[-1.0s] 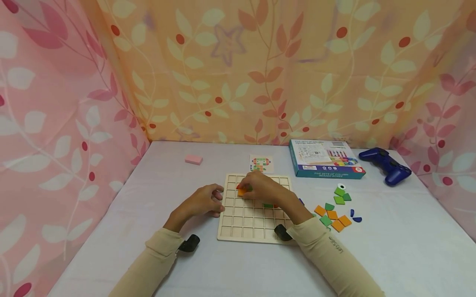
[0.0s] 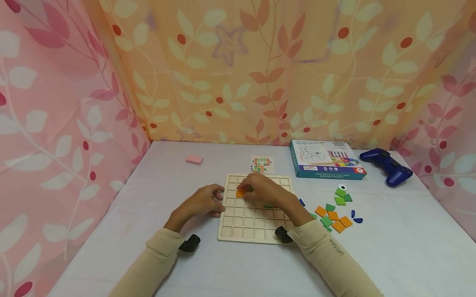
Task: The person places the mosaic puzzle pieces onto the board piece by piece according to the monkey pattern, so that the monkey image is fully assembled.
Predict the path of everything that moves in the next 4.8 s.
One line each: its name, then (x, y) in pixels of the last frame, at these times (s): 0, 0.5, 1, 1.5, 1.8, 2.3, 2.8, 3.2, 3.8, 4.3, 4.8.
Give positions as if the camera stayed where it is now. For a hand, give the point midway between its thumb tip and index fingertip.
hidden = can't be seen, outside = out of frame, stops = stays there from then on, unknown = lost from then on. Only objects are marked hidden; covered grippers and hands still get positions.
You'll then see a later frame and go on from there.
blue semicircle tile: (302, 202) (302, 202) (302, 202) (302, 202) (300, 203) (301, 201) (300, 200) (290, 196) (263, 192) (245, 192) (234, 193)
right hand: (240, 195) (260, 194) (286, 195) (297, 202) (298, 204) (299, 205) (300, 203) (289, 199) (262, 196) (244, 196) (233, 196)

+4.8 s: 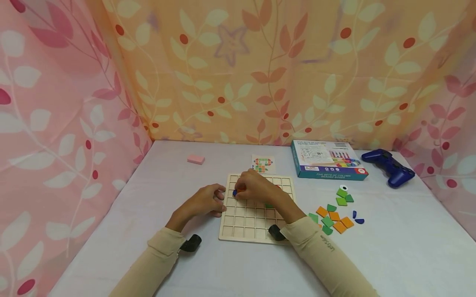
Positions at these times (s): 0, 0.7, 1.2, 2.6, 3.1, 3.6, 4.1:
right hand: (235, 196) (231, 196) (232, 196) (287, 204) (304, 218) (315, 232) (315, 241)

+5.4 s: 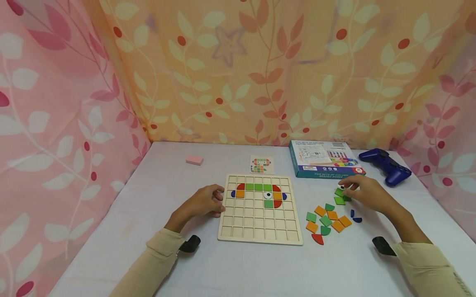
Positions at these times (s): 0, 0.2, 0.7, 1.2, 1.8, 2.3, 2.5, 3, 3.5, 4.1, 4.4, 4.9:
white eye tile: (342, 187) (343, 187) (342, 187) (342, 187) (311, 190) (286, 190) (278, 191) (261, 193) (251, 194) stops
right hand: (340, 191) (343, 189) (342, 190) (341, 191) (310, 192) (285, 193) (276, 193) (258, 196) (249, 198) (247, 196) (251, 196) (268, 204)

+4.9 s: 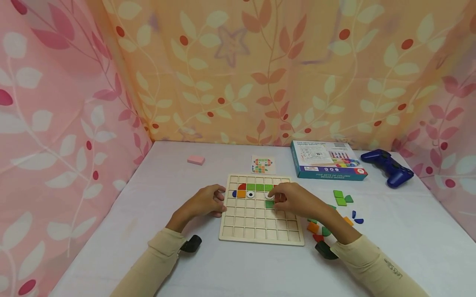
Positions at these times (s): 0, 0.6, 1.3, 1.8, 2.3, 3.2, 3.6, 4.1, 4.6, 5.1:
red quarter-circle tile: (318, 238) (318, 238) (318, 238) (320, 241) (319, 239) (284, 217) (267, 210) (251, 205) (244, 202) (242, 202)
right hand: (270, 204) (294, 219) (312, 240) (316, 246) (317, 245) (281, 220) (265, 212) (250, 206) (243, 204) (240, 205)

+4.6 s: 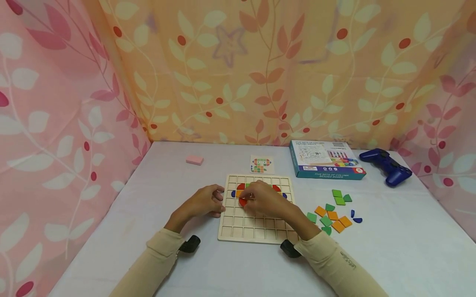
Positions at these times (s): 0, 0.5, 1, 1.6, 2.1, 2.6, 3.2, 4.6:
light green square tile: (337, 193) (337, 193) (337, 193) (337, 193) (337, 193) (337, 193) (337, 193) (327, 189)
right hand: (241, 204) (239, 205) (239, 203) (252, 195) (287, 183) (317, 184) (334, 190) (327, 192)

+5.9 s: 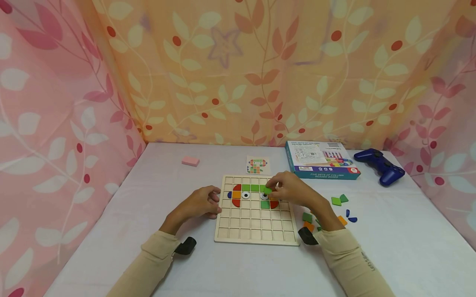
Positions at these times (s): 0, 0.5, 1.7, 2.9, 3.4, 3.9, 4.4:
light green square tile: (267, 191) (253, 197) (246, 203) stops
right hand: (266, 193) (251, 200) (245, 205) (244, 204) (257, 200) (286, 202) (307, 208)

